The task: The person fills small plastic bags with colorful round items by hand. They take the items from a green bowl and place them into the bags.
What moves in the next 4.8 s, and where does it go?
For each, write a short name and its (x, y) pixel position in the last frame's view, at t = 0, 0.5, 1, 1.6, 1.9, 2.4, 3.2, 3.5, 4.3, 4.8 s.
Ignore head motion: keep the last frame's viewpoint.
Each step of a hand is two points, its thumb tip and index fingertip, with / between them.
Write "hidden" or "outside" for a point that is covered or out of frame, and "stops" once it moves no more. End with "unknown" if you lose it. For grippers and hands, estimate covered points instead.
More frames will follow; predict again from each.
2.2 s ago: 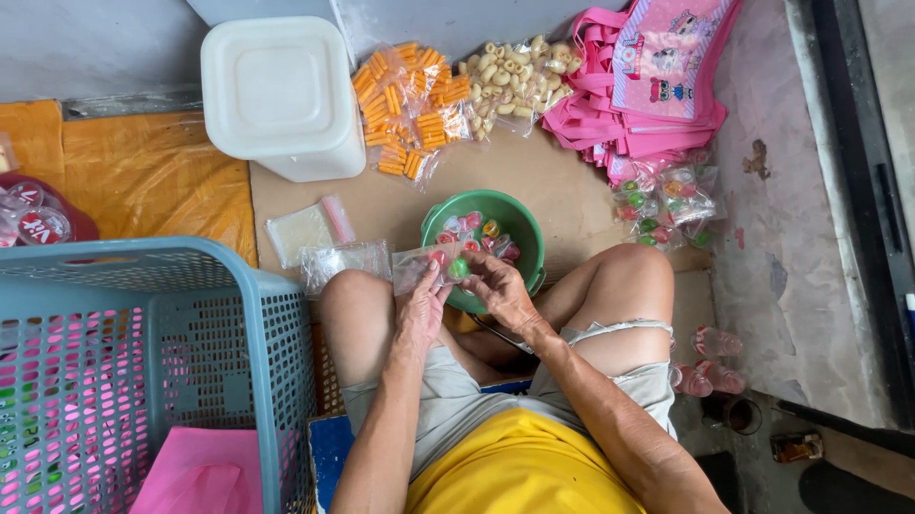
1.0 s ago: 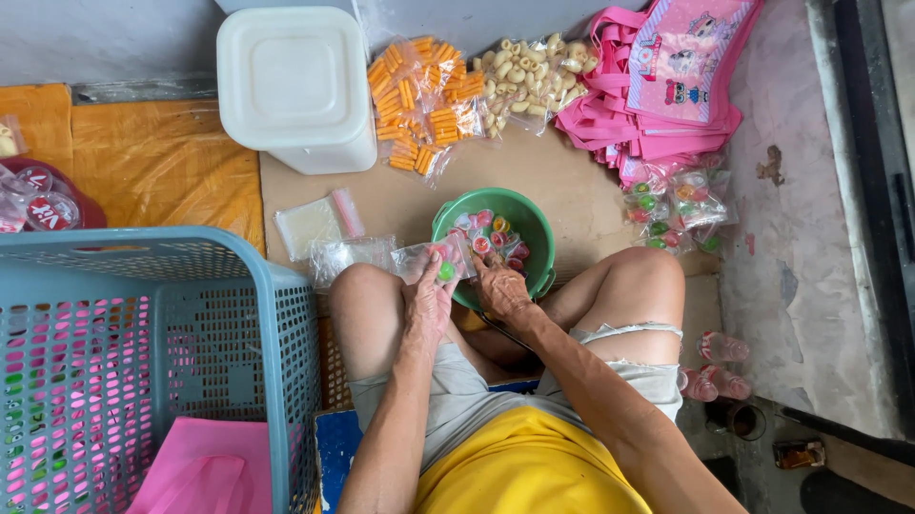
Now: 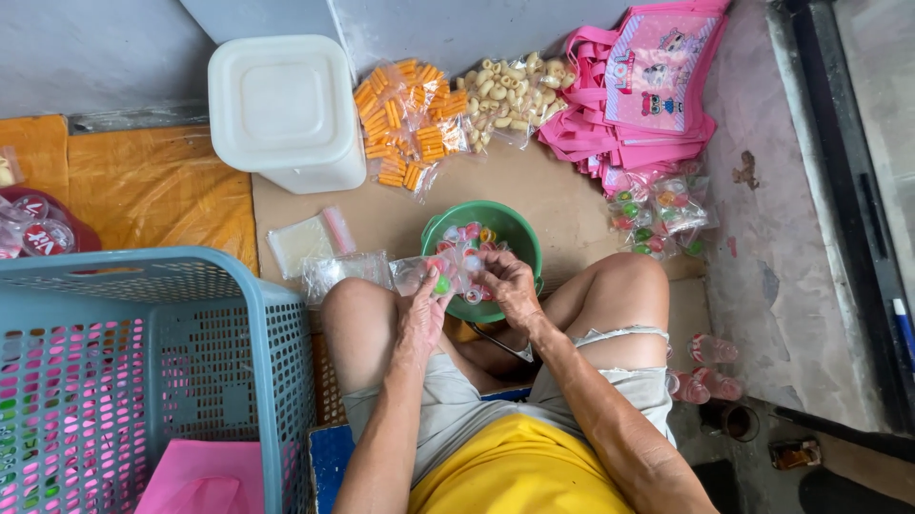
clear plastic bag with jelly cups: (427, 276) (434, 280) (428, 281) (469, 299) (470, 299) (472, 299) (472, 303) (474, 305) (478, 304) (476, 298)
green jelly cup: (440, 286) (433, 290) (423, 291) (477, 309) (479, 308) (479, 305) (482, 309) (479, 313) (485, 313) (487, 307)
red jelly cup: (475, 264) (458, 278) hidden hidden hidden hidden hidden hidden hidden hidden
left hand: (437, 268)/(437, 261) (458, 286)/(445, 273) (456, 281)/(442, 265) (460, 280)/(458, 287) (467, 284)/(465, 287) (461, 284)/(461, 287) (475, 286)/(474, 288) (478, 289)/(477, 289) (475, 292)/(458, 278) (461, 287)/(441, 277)
right hand: (470, 276)/(475, 253) (467, 288)/(464, 284) (456, 290)/(457, 296) (486, 284)/(496, 272) (490, 282)/(500, 271) (490, 282)/(499, 272) (481, 285)/(492, 276) (478, 288)/(491, 276) (478, 294)/(490, 283) (485, 289)/(497, 278)

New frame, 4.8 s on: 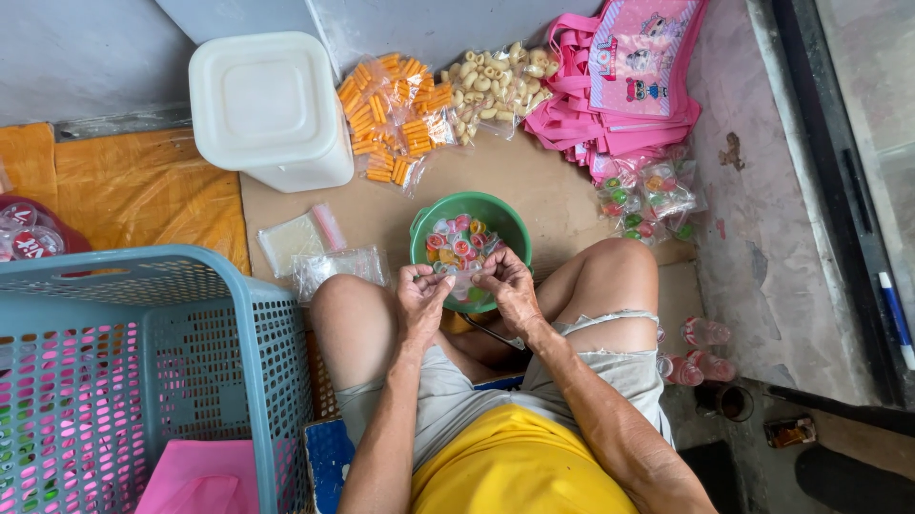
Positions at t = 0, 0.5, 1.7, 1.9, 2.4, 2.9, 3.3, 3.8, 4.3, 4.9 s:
clear plastic bag with jelly cups: (465, 287) (463, 293) (460, 303) (460, 305) (454, 296) (463, 273) (460, 274) (673, 180) stops
green jelly cup: (476, 296) (473, 303) (461, 312) (458, 315) (458, 307) (536, 264) (596, 231) (670, 190) (683, 177) (683, 177)
left hand: (450, 277)/(430, 268) (451, 278)/(437, 275) (454, 277)/(453, 286) (446, 274)/(447, 285) (431, 265)/(435, 276) (477, 292)/(466, 281) (462, 275)/(454, 271) (438, 272)/(424, 262) (317, 247)/(308, 235) (300, 274)/(299, 261)
right hand: (473, 278)/(484, 267) (465, 285)/(474, 268) (471, 289)/(478, 274) (478, 286)/(485, 274) (457, 290)/(465, 285) (459, 285)/(467, 278) (466, 277)/(472, 273) (703, 191)/(686, 209) (658, 263)/(660, 266) (658, 265)/(661, 269)

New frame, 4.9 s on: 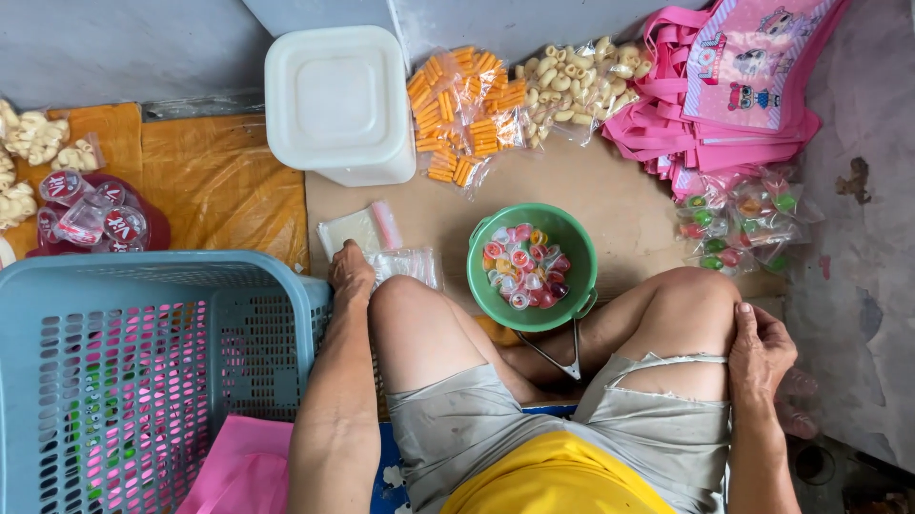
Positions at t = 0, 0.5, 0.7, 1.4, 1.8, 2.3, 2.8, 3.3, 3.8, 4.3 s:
small clear plastic bag: hidden hidden (398, 261) (398, 255) (398, 248) (518, 305) (435, 227) (364, 217) (372, 217) (380, 221)
left hand: (354, 269)/(354, 255) (359, 260)/(363, 252) (354, 267)/(354, 249) (378, 268)/(371, 265) (380, 249)/(377, 243) (498, 311)/(473, 273) (397, 223)/(390, 212) (331, 232)/(327, 217) (360, 269)/(348, 254) (366, 237)/(359, 239)
right hand: (744, 305)/(746, 308) (747, 308)/(745, 310) (747, 309)/(745, 311) (748, 310)/(746, 313) (747, 310)/(775, 304) (546, 314)/(549, 304) (594, 316)/(601, 295) (649, 345)/(651, 328) (629, 340)/(634, 324) (623, 342)/(631, 325)

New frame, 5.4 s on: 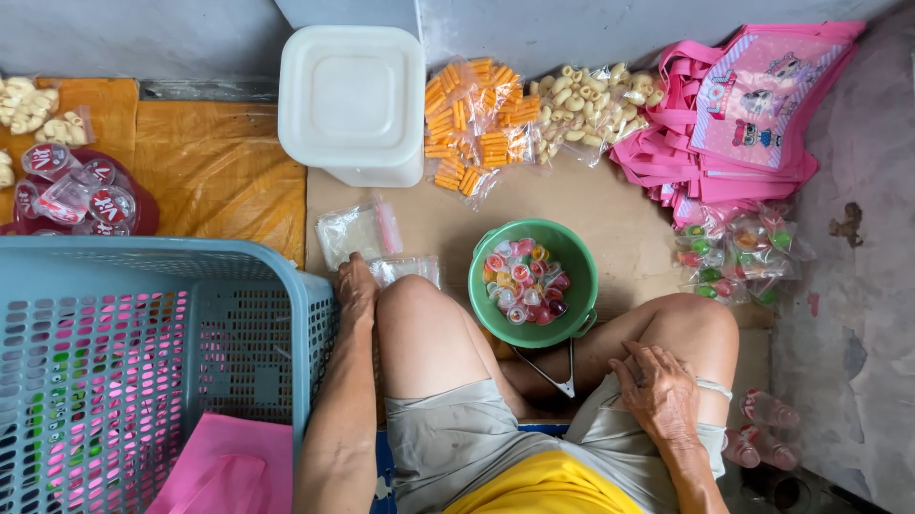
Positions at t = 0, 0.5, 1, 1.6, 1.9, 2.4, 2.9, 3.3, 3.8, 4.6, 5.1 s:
small clear plastic bag: (402, 271) (406, 271) (403, 227) (503, 303) (521, 314) (506, 331) (507, 313) (363, 221) (353, 235) stops
small clear plastic bag: hidden hidden hidden hidden hidden hidden hidden hidden hidden (403, 255) (541, 346)
left hand: (357, 275)/(359, 266) (369, 269)/(371, 267) (370, 228)/(374, 226) (489, 296)/(476, 272) (474, 298)/(468, 289) (478, 305)/(479, 298) (492, 320)/(462, 288) (345, 228)/(338, 222) (390, 287)/(357, 278) (409, 273)/(409, 271) (534, 343)/(512, 334)
right hand: (615, 363)/(627, 345) (614, 367)/(628, 349) (609, 362)/(621, 343) (537, 309)/(545, 298) (568, 311)/(567, 309) (543, 332)/(545, 330) (544, 317)/(547, 319) (622, 344)/(629, 332) (656, 354)/(663, 346) (564, 340)/(563, 331) (560, 352)/(558, 355)

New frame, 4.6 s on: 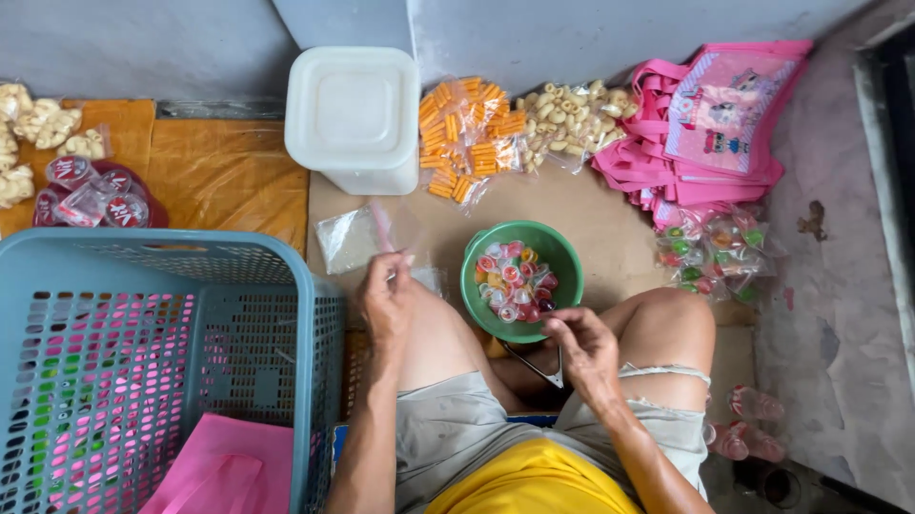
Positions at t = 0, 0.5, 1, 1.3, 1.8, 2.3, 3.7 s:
small clear plastic bag: (399, 243) (529, 331) (466, 289) (455, 286) (459, 284) (486, 301) (470, 294)
pink jelly cup: hidden hidden hidden hidden (527, 285) (509, 317) (494, 295)
left hand: (404, 259)/(404, 257) (521, 324)/(503, 323) (488, 298)/(472, 288) (474, 286)/(460, 291) (477, 281)/(469, 286) (513, 305)/(496, 304) (495, 296)/(480, 285)
right hand: (549, 320)/(548, 313) (547, 338)/(546, 341) (513, 287)/(516, 280) (480, 277)/(479, 262) (520, 286)/(517, 283) (520, 323)/(518, 321) (507, 303)/(505, 305)

